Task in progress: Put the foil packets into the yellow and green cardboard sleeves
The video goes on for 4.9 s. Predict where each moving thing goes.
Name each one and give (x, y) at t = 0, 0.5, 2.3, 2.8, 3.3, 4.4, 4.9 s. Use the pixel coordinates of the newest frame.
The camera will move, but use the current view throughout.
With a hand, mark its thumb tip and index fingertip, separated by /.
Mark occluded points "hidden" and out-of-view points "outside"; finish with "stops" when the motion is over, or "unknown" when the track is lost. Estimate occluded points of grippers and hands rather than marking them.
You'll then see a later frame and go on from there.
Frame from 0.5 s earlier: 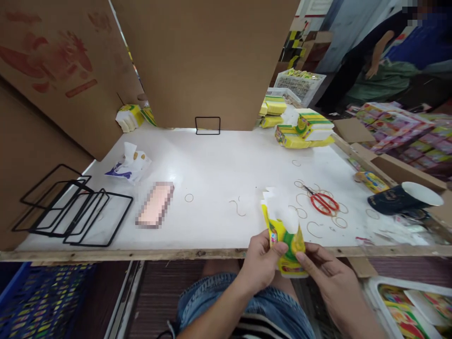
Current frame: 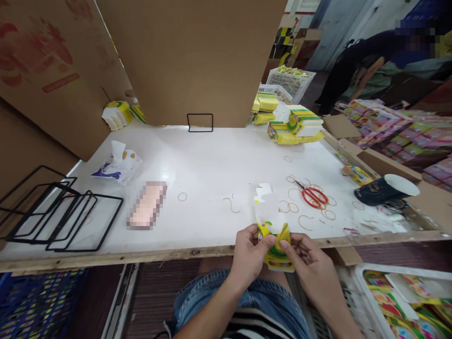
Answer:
yellow and green cardboard sleeve: (276, 244) (280, 248) (300, 267) hidden hidden hidden hidden
yellow and green cardboard sleeve: hidden hidden (268, 212) (268, 212) (269, 212) (275, 240) (286, 254)
left hand: (279, 235)/(276, 235) (276, 244)/(261, 218) (287, 257)/(289, 231) unknown
right hand: (281, 246)/(283, 243) (286, 242)/(288, 232) unknown

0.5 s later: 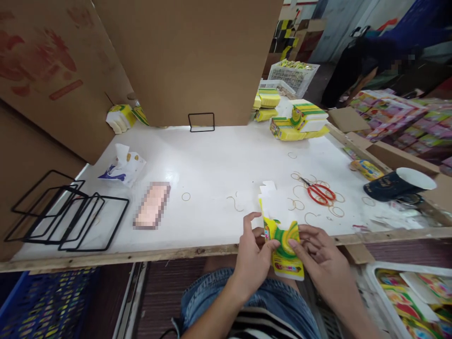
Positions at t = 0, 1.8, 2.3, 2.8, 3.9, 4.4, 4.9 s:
yellow and green cardboard sleeve: (285, 247) (307, 266) hidden hidden hidden hidden hidden
yellow and green cardboard sleeve: hidden (272, 210) (272, 210) (273, 211) (279, 239) (291, 252) (300, 261)
left hand: (281, 243)/(265, 216) (293, 256)/(294, 229) unknown

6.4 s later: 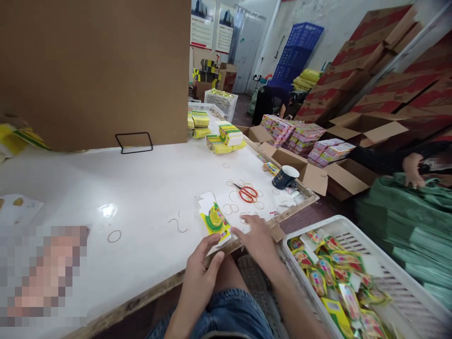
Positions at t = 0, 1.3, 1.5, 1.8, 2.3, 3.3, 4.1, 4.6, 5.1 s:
yellow and green cardboard sleeve: (215, 219) (216, 244) (222, 257) (231, 273) (226, 262) (233, 273) hidden hidden hidden
yellow and green cardboard sleeve: hidden hidden hidden (217, 214) (217, 214) (217, 214) (213, 223) (209, 240) (209, 252)
left hand: (222, 251)/(222, 238) (212, 246)/(194, 227) (217, 254)/(207, 229) (228, 269)/(215, 234) (228, 258)/(222, 236) (233, 264)/(226, 238) (211, 251)/(212, 235) (209, 245)/(215, 229) (209, 244)/(217, 235)
right hand: (239, 225)/(244, 219) (222, 249)/(223, 248) (227, 246)/(224, 226) (233, 246)/(232, 252) (234, 250)/(227, 235) (236, 245)/(231, 242) (220, 228)/(227, 220) (228, 234)/(229, 229) (223, 252)/(223, 255)

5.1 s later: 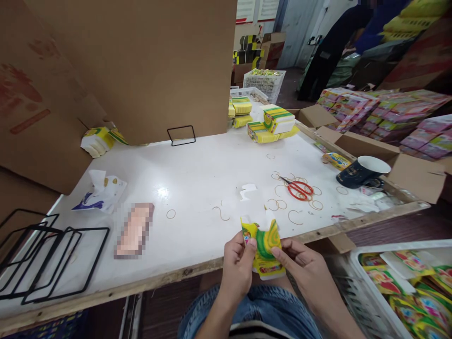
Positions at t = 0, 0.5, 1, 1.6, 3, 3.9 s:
yellow and green cardboard sleeve: (265, 247) (276, 254) (301, 266) (300, 266) (309, 275) outside
left hand: (257, 237)/(265, 229) (269, 252)/(259, 222) (282, 263)/(275, 233) (282, 260)/(274, 232) (151, 218)/(136, 209) (266, 245)/(259, 221)
right hand: (272, 248)/(271, 251) (284, 245)/(278, 221) (299, 237)/(288, 228) (285, 247)/(277, 233) (296, 246)/(290, 232) (439, 254)/(423, 241)

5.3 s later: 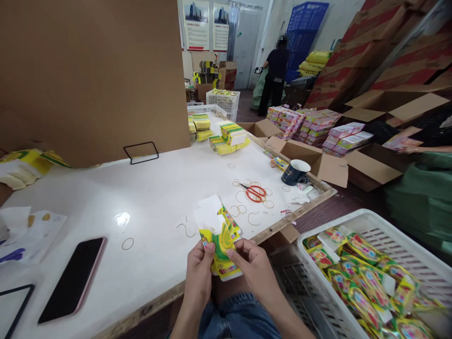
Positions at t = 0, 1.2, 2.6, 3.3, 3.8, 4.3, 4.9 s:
yellow and green cardboard sleeve: (221, 248) (237, 264) (408, 282) stops
yellow and green cardboard sleeve: (230, 221) (230, 221) (227, 229) (247, 243) (265, 277) (259, 261) (287, 268)
left hand: (216, 242)/(219, 234) (238, 263)/(231, 238) (214, 242)/(210, 228) (233, 245)/(219, 230) (247, 269)/(235, 241) (248, 260)/(238, 236) (269, 261)/(252, 228)
right hand: (227, 250)/(230, 254) (243, 252)/(237, 236) (236, 228)/(238, 226) (246, 246)/(247, 253) (253, 248)/(248, 244) (256, 247)/(247, 237) (277, 240)/(270, 232)

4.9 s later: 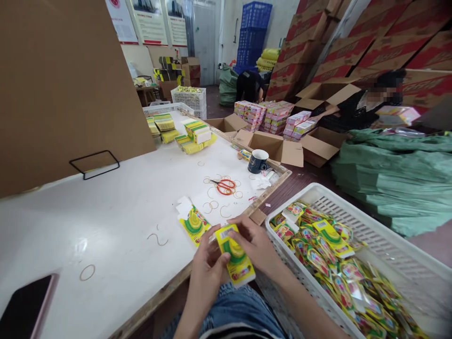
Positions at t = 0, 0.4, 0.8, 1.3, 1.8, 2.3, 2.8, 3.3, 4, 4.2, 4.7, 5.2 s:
yellow and green cardboard sleeve: (194, 222) (194, 222) (190, 219) (189, 226) (188, 249) (200, 262) (208, 262) (213, 263) hidden hidden hidden hidden
yellow and green cardboard sleeve: hidden hidden hidden hidden (194, 219) (194, 219) (194, 219) (194, 219) (194, 220) (192, 223) (191, 243) (195, 241)
left hand: (230, 250)/(216, 223) (202, 244)/(198, 229) (201, 246)/(201, 232) (177, 242)/(178, 230) (182, 244)/(186, 233) (200, 261)/(190, 233) (209, 261)/(202, 235) (211, 258)/(203, 232) (193, 244)/(195, 228) (191, 239)/(192, 226) (182, 238)/(196, 228) (191, 240)/(177, 223)
right hand: (237, 229)/(232, 222) (228, 221)/(231, 212) (203, 230)/(203, 221) (202, 222)/(205, 221) (195, 246)/(198, 247) (208, 246)/(203, 229) (222, 229)/(214, 227) (211, 243)/(206, 231) (201, 224)/(204, 213) (201, 223)/(202, 217) (200, 234)/(204, 237) (200, 240)/(204, 229)

